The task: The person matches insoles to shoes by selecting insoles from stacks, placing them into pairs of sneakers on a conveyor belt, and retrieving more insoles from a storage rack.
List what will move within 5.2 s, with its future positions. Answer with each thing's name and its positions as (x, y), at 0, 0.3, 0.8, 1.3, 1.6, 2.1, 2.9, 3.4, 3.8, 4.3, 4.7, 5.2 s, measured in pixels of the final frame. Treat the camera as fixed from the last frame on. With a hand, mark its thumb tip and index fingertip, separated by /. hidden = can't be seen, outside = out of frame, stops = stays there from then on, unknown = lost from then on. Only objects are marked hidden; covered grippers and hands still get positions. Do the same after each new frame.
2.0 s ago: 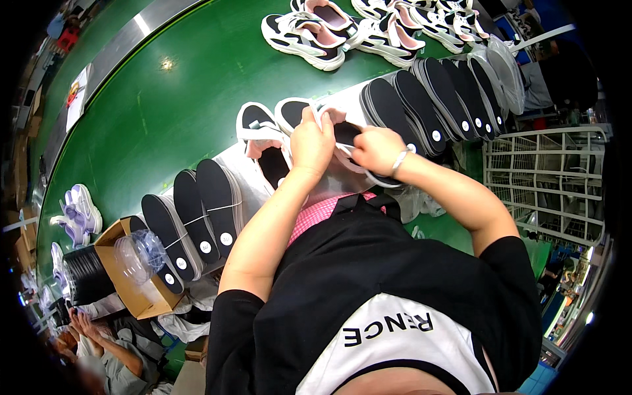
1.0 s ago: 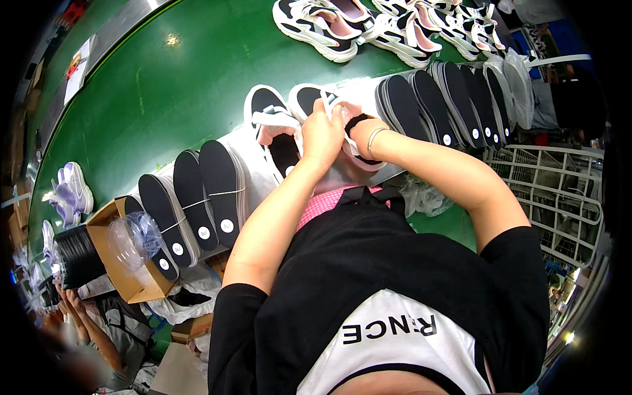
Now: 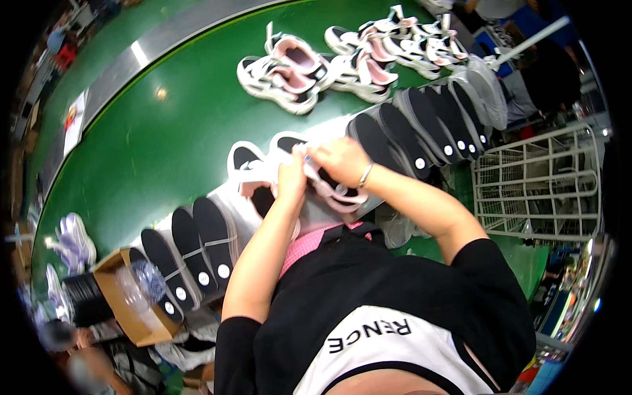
black and white sneaker with pink lining: (254, 183) (254, 183) (254, 183) (254, 183) (254, 183) (247, 163) (142, 144) stops
black and white sneaker with pink lining: (318, 173) (314, 173) (322, 181) (320, 175) (303, 174) (292, 174) (172, 128) stops
black and white sneaker with pink lining: (276, 85) (276, 85) (276, 85) (276, 85) (276, 85) (276, 85) (276, 85) (236, 111) (233, 114) (236, 112) (248, 121) (247, 122)
black and white sneaker with pink lining: (299, 57) (299, 57) (299, 57) (299, 57) (299, 57) (299, 57) (282, 55) (266, 80) stops
clear plastic water bottle: (143, 284) (143, 284) (143, 284) (143, 284) (145, 288) (145, 282) (145, 282) (148, 249) (334, 173) (330, 155) stops
black insole with size sticker: (373, 140) (373, 140) (373, 140) (373, 140) (373, 140) (373, 140) (373, 140) (379, 142) (383, 143) (384, 128) (284, 107) (259, 115)
left hand: (297, 146)/(309, 158) (289, 148)/(301, 155) (325, 169)/(306, 150) (146, 248)/(143, 241) (158, 265)/(139, 265) (295, 193)/(261, 161) (147, 184)/(125, 178) (169, 257)/(165, 261) (334, 202)/(334, 199) (249, 116)/(228, 102) (248, 96)/(250, 100) (239, 98)/(245, 103)
right hand: (322, 162)/(316, 154) (315, 159)/(311, 158) (369, 164)/(369, 162) (358, 184)/(357, 167) (340, 194)/(336, 185) (321, 203)/(319, 198) (298, 112)/(291, 97) (279, 129)/(276, 111) (387, 155)/(394, 140) (392, 147)/(400, 137) (317, 118)/(320, 117) (275, 126)/(277, 121)

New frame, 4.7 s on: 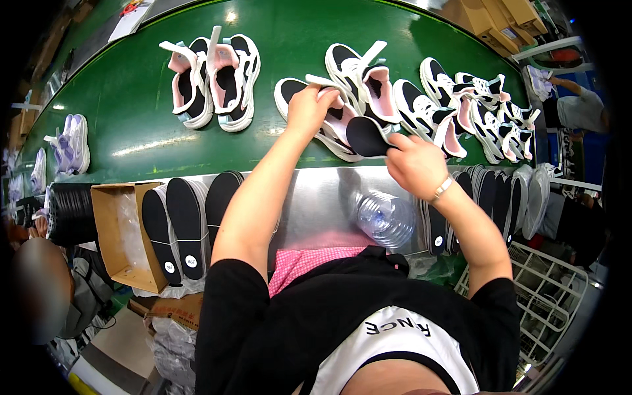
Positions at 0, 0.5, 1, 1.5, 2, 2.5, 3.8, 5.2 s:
black and white sneaker with pink lining: (321, 118) (318, 118) (319, 116) (320, 117) (318, 119) (319, 116) (290, 97) (290, 97)
black and white sneaker with pink lining: (363, 85) (363, 85) (363, 85) (363, 85) (363, 85) (363, 85) (368, 122) (364, 121)
black insole with size sticker: (373, 138) (336, 121) (334, 118) (333, 119) (338, 123) (341, 124) (296, 103) (296, 103)
black insole with size sticker: hidden hidden hidden hidden hidden hidden (455, 180) (379, 124)
left hand: (335, 93)/(334, 96) (323, 88)/(326, 96) (330, 121)/(332, 101) (322, 107)/(320, 100) (321, 103)/(319, 96) (326, 117)/(338, 112) (375, 105)/(360, 97) (365, 103)/(352, 105)
right hand: (395, 163)/(399, 163) (346, 139)/(349, 134) (345, 135)/(347, 134) (345, 139)/(343, 139) (359, 151)/(357, 150) (356, 157)/(346, 149) (447, 174)/(445, 177) (382, 143)/(383, 141)

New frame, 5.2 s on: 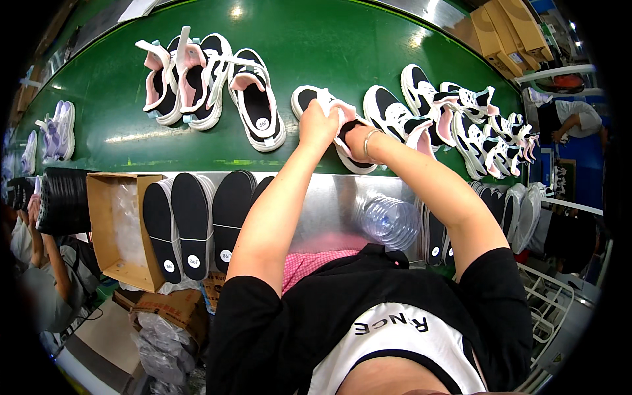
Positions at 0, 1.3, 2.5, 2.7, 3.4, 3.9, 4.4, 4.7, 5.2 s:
black and white sneaker with pink lining: (334, 126) (335, 126) (304, 100) stops
black and white sneaker with pink lining: (398, 120) (398, 120) (396, 124) (391, 125) (383, 128) (386, 129) (375, 126) stops
black insole with size sticker: (350, 130) (358, 138) (309, 106) stops
black insole with size sticker: hidden hidden (452, 212) (454, 212) (397, 132) (404, 141) (394, 133) (394, 127) (391, 129)
left hand: (336, 108)/(323, 109) (344, 120)/(336, 115) (400, 115)/(395, 100) (391, 106)/(382, 97) (391, 113)/(383, 106) (385, 127)/(374, 112) (386, 134)/(379, 120) stops
right hand: (352, 150)/(354, 148) (374, 162)/(368, 154) (437, 234)/(449, 226) (440, 234)/(451, 227) (402, 153)/(402, 151) (415, 162)/(416, 156) (390, 148)/(380, 135) (393, 150)/(382, 143) (387, 151)/(369, 137)

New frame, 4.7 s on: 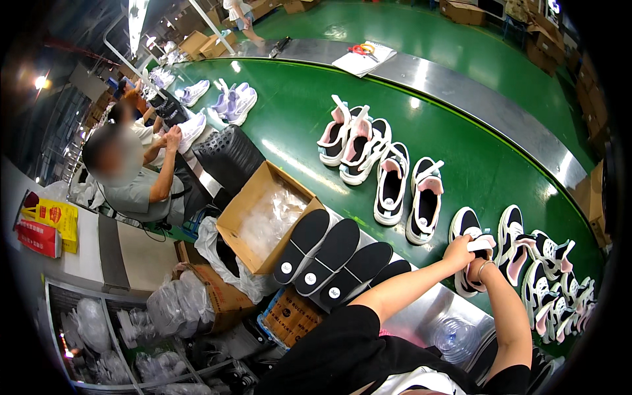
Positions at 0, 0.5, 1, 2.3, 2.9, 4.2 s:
black and white sneaker with pink lining: (468, 249) (466, 249) (470, 248) (460, 227) stops
black and white sneaker with pink lining: (512, 242) (512, 242) (512, 242) (510, 274) (499, 255) (489, 265)
black insole with size sticker: (480, 257) (477, 258) (480, 257) (464, 237) stops
black insole with size sticker: hidden hidden hidden (475, 390) hidden (497, 278)
left hand: (472, 254)/(471, 241) (469, 254)/(471, 241) (470, 251)/(470, 239) (499, 300)/(502, 293) (514, 251)/(515, 236) (503, 258)/(501, 249)
right hand: (470, 276)/(465, 268) (465, 275)/(459, 259) (468, 278)/(469, 272) (489, 388)/(497, 387) (507, 372)/(513, 374) (492, 282)/(494, 284)

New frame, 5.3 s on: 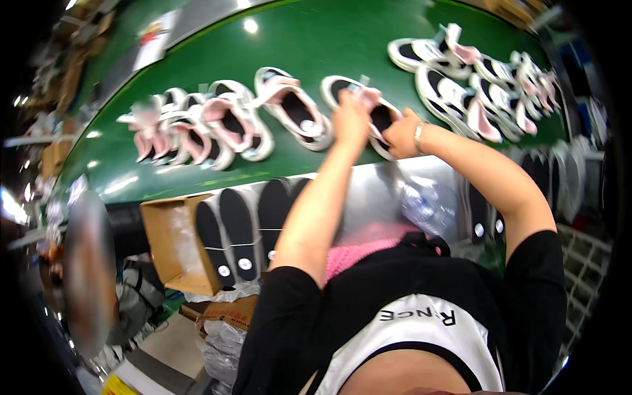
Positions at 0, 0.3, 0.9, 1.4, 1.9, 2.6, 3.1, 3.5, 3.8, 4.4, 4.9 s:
black and white sneaker with pink lining: (363, 114) (436, 124) (434, 111) (307, 170) (266, 200) stops
black and white sneaker with pink lining: (452, 103) (452, 103) (458, 109) (444, 95) (422, 88) (404, 97) (406, 102) (404, 111) (403, 112) stops
black and white sneaker with pink lining: (433, 54) (433, 54) (433, 54) (444, 62) (446, 62) (465, 104) stops
black insole with size sticker: (381, 120) (423, 131) (282, 230) stops
black insole with size sticker: hidden hidden hidden hidden hidden (490, 201) (510, 185) (428, 117) (427, 118) (427, 122) (416, 111)
left hand: (370, 99)/(357, 98) (370, 101)/(359, 100) (356, 88)/(358, 82) (383, 121)/(377, 106) (406, 131)/(402, 123) (418, 101)/(400, 83) (419, 90)/(411, 83) (415, 93)/(405, 92) (415, 94)/(406, 94) (411, 101)/(400, 94) (404, 108)/(400, 97)
right hand: (401, 149)/(400, 145) (410, 161)/(406, 157) (477, 108)/(475, 94) (475, 90)/(472, 82) (451, 77)/(449, 71) (482, 212)/(495, 203) (500, 196)/(509, 190) (444, 129)/(446, 128) (441, 133)/(442, 132) (443, 147)/(447, 134) (411, 120)/(410, 117)

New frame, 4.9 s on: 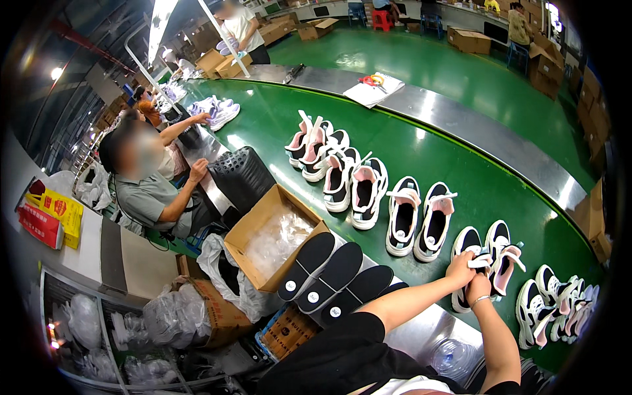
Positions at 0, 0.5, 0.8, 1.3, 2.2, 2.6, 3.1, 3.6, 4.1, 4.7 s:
left hand: (472, 266)/(474, 258) (471, 265)/(474, 256) (473, 265)/(473, 257) (471, 265)/(474, 256) (474, 262)/(472, 253) (467, 267)/(469, 253) (471, 251)/(469, 250) (468, 240)/(466, 250) (468, 239)/(466, 248) (465, 251)/(464, 246)
right hand: (470, 280)/(470, 277) (467, 285)/(465, 278) (469, 288)/(466, 275) (464, 307)/(470, 304) (462, 304)/(467, 296) (460, 303)/(463, 297) (476, 269)/(477, 258) (476, 255)/(477, 249) (478, 249)/(480, 247) (507, 327)/(507, 329)

